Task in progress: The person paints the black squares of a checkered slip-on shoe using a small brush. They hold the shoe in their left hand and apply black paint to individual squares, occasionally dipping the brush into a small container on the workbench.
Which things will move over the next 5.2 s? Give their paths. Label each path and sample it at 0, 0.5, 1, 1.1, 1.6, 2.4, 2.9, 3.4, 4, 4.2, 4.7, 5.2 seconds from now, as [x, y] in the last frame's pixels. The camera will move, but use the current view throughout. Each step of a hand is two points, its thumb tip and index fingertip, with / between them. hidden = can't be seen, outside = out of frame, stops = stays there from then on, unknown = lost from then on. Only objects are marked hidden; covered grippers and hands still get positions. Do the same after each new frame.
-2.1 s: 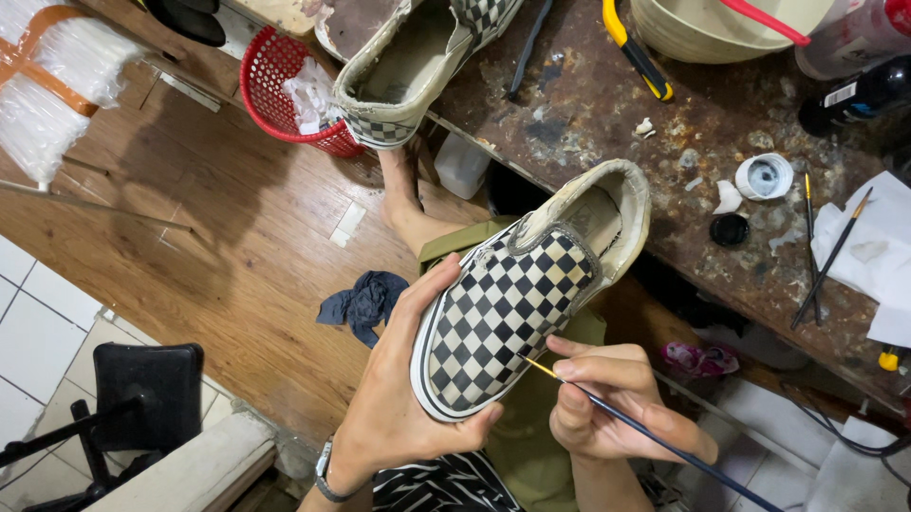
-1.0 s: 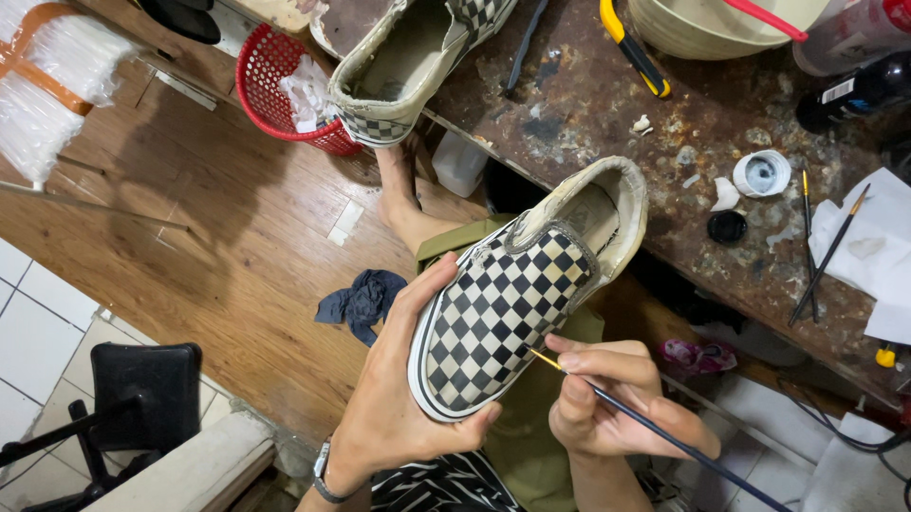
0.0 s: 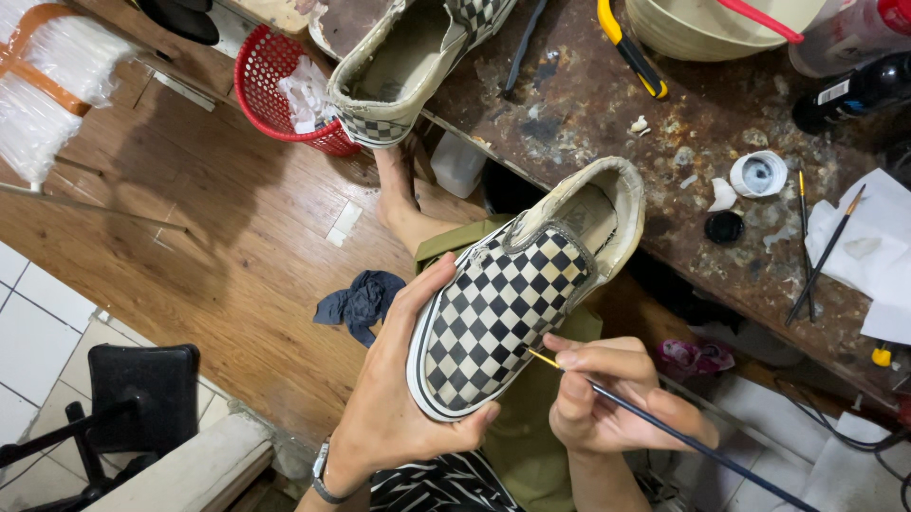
thin paintbrush with long dark blue handle: [665, 430] [665, 432] [662, 432] [659, 432] [660, 431] [658, 433] [665, 429] [857, 327] [840, 290] [838, 285] [843, 303] [718, 439]
left hand: [497, 409]/[447, 266] [497, 409]/[447, 267] [497, 409]/[447, 267] [497, 409]/[447, 267] [497, 409]/[447, 267] [498, 410]/[448, 268] [499, 409]/[447, 267] [508, 415]/[451, 271] stops
right hand: [584, 377]/[654, 394] [587, 381]/[651, 399] [585, 379]/[651, 399] [583, 380]/[652, 401] [581, 378]/[651, 401] [581, 380]/[650, 399] [587, 377]/[656, 397] [822, 293]/outside [765, 245]/[823, 255] [766, 243]/[823, 251] [810, 269]/[873, 297] [611, 379]/[687, 397]

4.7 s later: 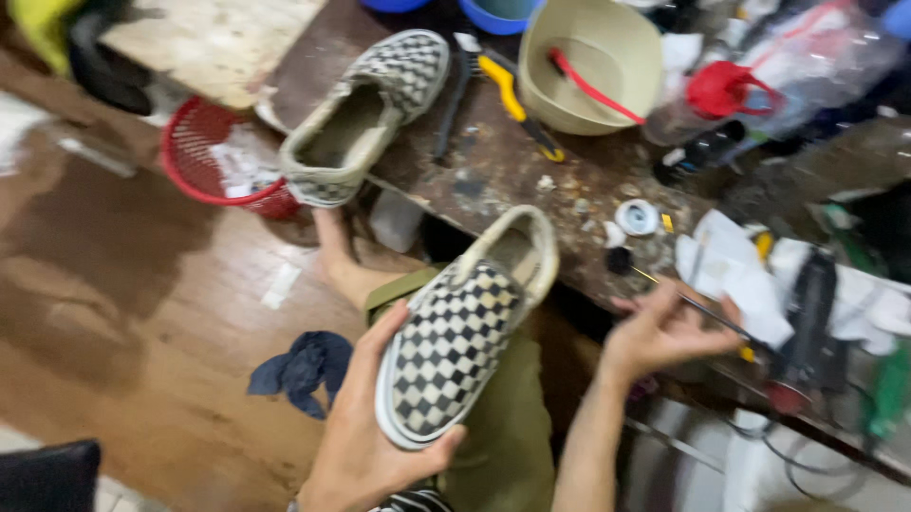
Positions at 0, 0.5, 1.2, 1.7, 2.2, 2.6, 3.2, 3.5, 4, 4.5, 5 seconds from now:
thin paintbrush with long dark blue handle: [703, 311] [620, 420] [616, 425] stops
right hand: [678, 288]/[721, 305] [538, 386]/[594, 390] [526, 383]/[583, 394] [528, 383]/[580, 396] [527, 382]/[580, 395] [524, 382]/[579, 395] [525, 385]/[578, 398] [520, 386]/[574, 404] [519, 388]/[575, 406] [524, 384]/[577, 397] [525, 384]/[578, 397]

